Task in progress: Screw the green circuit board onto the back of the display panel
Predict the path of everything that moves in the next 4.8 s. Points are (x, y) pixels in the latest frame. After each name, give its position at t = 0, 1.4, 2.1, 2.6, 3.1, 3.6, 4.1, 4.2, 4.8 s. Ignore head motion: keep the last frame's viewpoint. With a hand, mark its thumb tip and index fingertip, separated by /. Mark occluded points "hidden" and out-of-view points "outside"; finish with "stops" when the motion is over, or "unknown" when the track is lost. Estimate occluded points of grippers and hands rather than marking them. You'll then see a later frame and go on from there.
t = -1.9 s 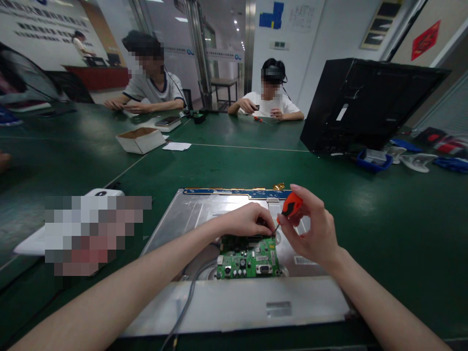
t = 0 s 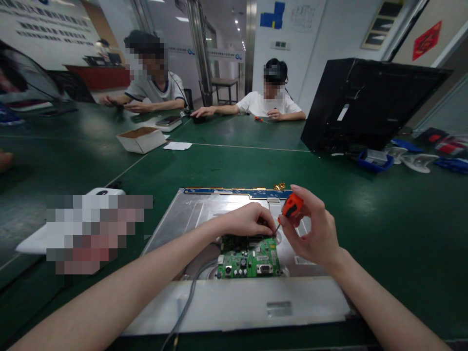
right hand: (284, 216)/(290, 187) (285, 216)/(290, 185) (286, 214)/(288, 186) (282, 216)/(288, 189) (286, 207)/(291, 198) (281, 216)/(274, 214) (283, 224)/(278, 216) (282, 218)/(275, 211) (280, 215)/(273, 208)

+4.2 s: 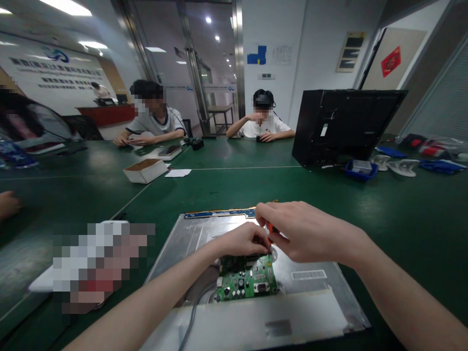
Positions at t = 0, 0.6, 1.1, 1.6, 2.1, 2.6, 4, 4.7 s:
right hand: (271, 235)/(264, 229) (270, 233)/(263, 227) (267, 234)/(267, 231) (268, 232)/(272, 233) (262, 219)/(269, 221) (268, 227)/(266, 224) stops

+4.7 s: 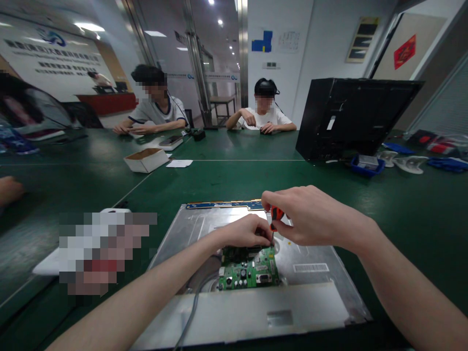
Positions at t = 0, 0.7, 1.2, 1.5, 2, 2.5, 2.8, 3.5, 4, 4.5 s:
right hand: (273, 221)/(270, 216) (272, 223)/(270, 222) (274, 222)/(269, 220) (268, 221)/(271, 217) (273, 217)/(270, 215) (266, 213)/(277, 217) (272, 216)/(271, 214) (267, 217)/(273, 218) (273, 218)/(269, 215) (268, 215)/(272, 216)

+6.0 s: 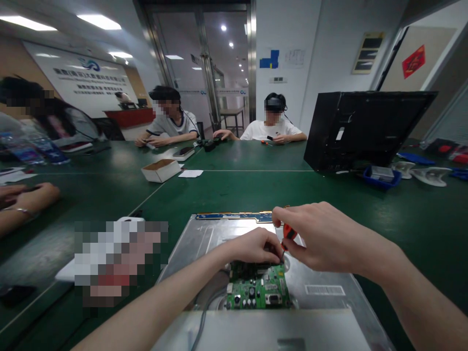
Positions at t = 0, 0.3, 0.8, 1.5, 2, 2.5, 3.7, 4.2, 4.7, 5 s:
right hand: (285, 239)/(281, 233) (283, 232)/(285, 232) (283, 232)/(284, 231) (280, 233)/(284, 230) (279, 231)/(285, 231) (280, 231)/(284, 229) (281, 236)/(283, 230) (279, 233)/(283, 229) (277, 230)/(283, 227) (283, 235)/(284, 229)

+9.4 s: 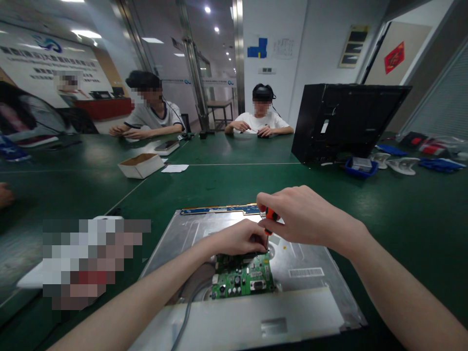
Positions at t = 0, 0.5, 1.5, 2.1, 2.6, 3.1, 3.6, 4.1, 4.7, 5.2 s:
orange and black screwdriver: (271, 216) (276, 211) (323, 222) (322, 250) (317, 249) (318, 251) (317, 250) (312, 240) (305, 234) (308, 235)
left hand: (264, 252)/(265, 254) (266, 253)/(267, 251) (224, 236)/(224, 240) (258, 280)/(267, 289) (259, 275)/(273, 280) (264, 286)/(279, 288) (264, 289)/(277, 289) (262, 292)/(276, 299) (267, 285)/(281, 289) (261, 289)/(279, 292)
right hand: (262, 220)/(267, 216) (270, 212)/(272, 207) (316, 221)/(321, 222) (325, 249)/(326, 248) (320, 249)/(321, 250) (320, 251)/(322, 252) (319, 251)/(322, 252) (315, 241)/(319, 239) (307, 232)/(311, 231) (309, 233)/(314, 232)

